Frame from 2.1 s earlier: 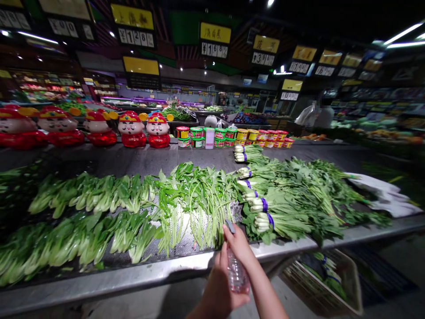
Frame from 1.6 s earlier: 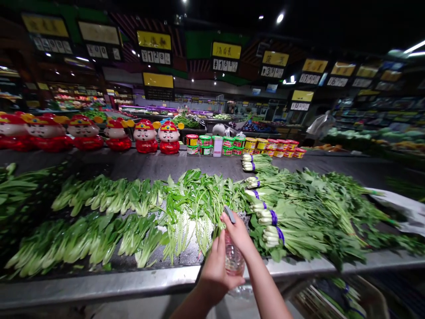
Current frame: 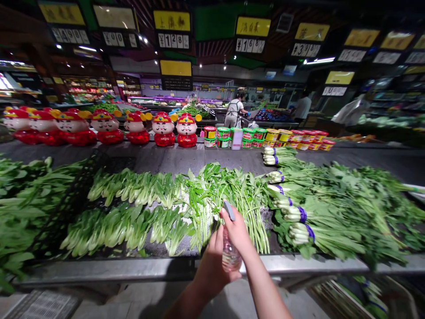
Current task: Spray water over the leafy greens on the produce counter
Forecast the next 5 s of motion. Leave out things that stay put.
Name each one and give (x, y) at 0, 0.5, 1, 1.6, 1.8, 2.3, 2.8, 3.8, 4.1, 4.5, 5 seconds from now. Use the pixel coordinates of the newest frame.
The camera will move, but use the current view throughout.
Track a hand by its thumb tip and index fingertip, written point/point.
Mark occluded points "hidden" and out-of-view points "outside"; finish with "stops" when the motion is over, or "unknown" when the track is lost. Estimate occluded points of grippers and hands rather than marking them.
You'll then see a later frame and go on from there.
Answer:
clear plastic spray bottle: (230, 241) (222, 238) (211, 247) (224, 263) (231, 262) (242, 269) (262, 279) (284, 290) (269, 278) (256, 273) (240, 270)
left hand: (235, 273)/(222, 226) (230, 272)/(215, 225) (217, 280)/(204, 230) (230, 304)/(215, 246) (235, 302)/(222, 244) (249, 316)/(232, 249) outside/(251, 255) outside/(271, 267) unknown
right hand: (222, 209)/(220, 213) (214, 208)/(212, 211) (201, 215)/(201, 220) (216, 226)/(215, 232) (223, 224)/(222, 227) (234, 230)/(233, 237) (253, 237)/(252, 245) (272, 246)/(269, 252) (257, 240)/(254, 244) (241, 237)/(241, 246) (225, 236)/(225, 245)

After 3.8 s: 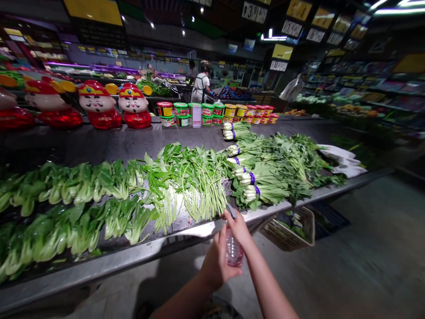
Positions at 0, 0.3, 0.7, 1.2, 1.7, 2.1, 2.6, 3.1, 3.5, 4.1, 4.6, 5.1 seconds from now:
clear plastic spray bottle: (233, 240) (222, 235) (211, 235) (198, 237) (185, 242) (178, 242) (170, 230) (163, 224) (152, 223) (138, 229) (130, 231) (122, 235)
right hand: (225, 209)/(224, 215) (213, 208)/(211, 212) (198, 209)/(199, 217) (183, 212)/(185, 220) (166, 218)/(170, 225) (161, 217)/(164, 222) (154, 204)/(157, 210) (148, 198)/(151, 199) (137, 194)/(141, 200) (117, 203)/(123, 209) (107, 205)/(112, 209) (97, 209)/(104, 215)

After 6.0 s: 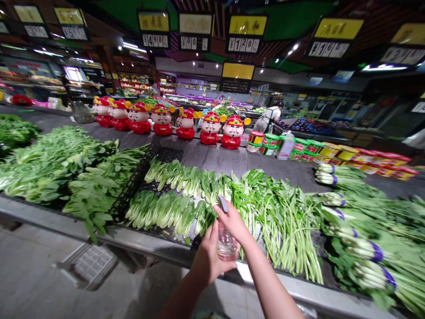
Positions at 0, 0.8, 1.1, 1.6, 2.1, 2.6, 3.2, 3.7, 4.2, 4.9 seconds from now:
clear plastic spray bottle: (226, 235) (209, 219) (203, 219) (195, 222) (190, 215) (184, 214) (173, 215) (162, 201) (161, 203) (158, 209)
left hand: (232, 264)/(217, 220) (214, 248)/(204, 206) (208, 248)/(199, 207) (201, 248)/(191, 209) (199, 241)/(185, 204) (191, 239)/(178, 203) (181, 239)/(167, 204) (172, 221)/(158, 192) (170, 222)/(156, 193) (165, 230)/(151, 199)
right hand: (215, 206)/(215, 206) (203, 193)/(204, 190) (197, 194)/(200, 186) (188, 196)/(189, 198) (182, 190)/(184, 196) (173, 190)/(175, 195) (163, 191)/(166, 195) (153, 180)/(156, 185) (152, 181)/(155, 186) (148, 186)/(151, 189)

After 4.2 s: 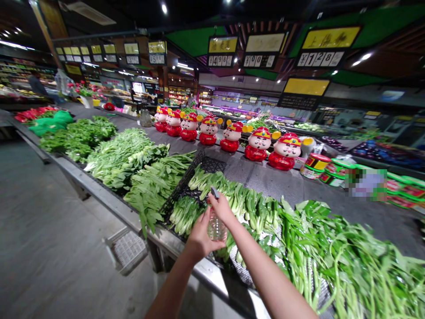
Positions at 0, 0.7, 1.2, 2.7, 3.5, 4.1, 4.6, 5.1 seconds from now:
clear plastic spray bottle: (216, 219) (215, 225) (210, 248) (214, 270) (235, 270) (253, 294) (272, 316) outside
left hand: (224, 243)/(211, 206) (221, 253)/(209, 213) (219, 277)/(202, 234) (225, 301)/(203, 256) (244, 303)/(224, 253) outside/(238, 276) outside/(258, 297) outside/(289, 315)
right hand: (209, 193)/(209, 198) (207, 198)/(206, 201) (198, 219)/(200, 226) (197, 239)/(198, 247) (221, 235)/(221, 242) (233, 256)/(232, 264) (247, 273)/(243, 274) (275, 286)/(272, 292)

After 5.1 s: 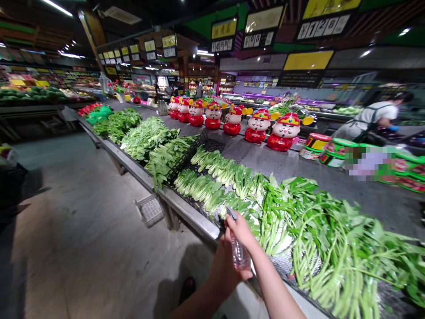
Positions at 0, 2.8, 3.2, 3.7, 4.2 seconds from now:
clear plastic spray bottle: (238, 244) (270, 272) (266, 268) (267, 272) (276, 292)
left hand: (245, 272)/(231, 229) outside/(264, 253) (279, 313)/(259, 251) (280, 318)/(258, 254) outside/(263, 266)
right hand: (226, 214)/(226, 220) (257, 232)/(254, 239) (254, 230)/(249, 231) (254, 233)/(251, 237) (259, 244)/(257, 252)

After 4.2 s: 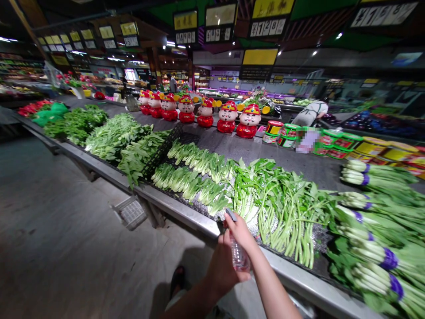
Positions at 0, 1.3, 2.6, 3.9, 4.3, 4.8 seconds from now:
clear plastic spray bottle: (238, 245) (256, 260) (250, 238) (240, 208) stops
left hand: (247, 278)/(230, 229) (283, 307)/(253, 241) (259, 273)/(244, 222) (242, 234)/(237, 198) (239, 233)/(239, 198) (237, 235)/(237, 197)
right hand: (225, 213)/(225, 221) (244, 223)/(243, 229) (242, 206)/(241, 213) (237, 184)/(235, 188) stops

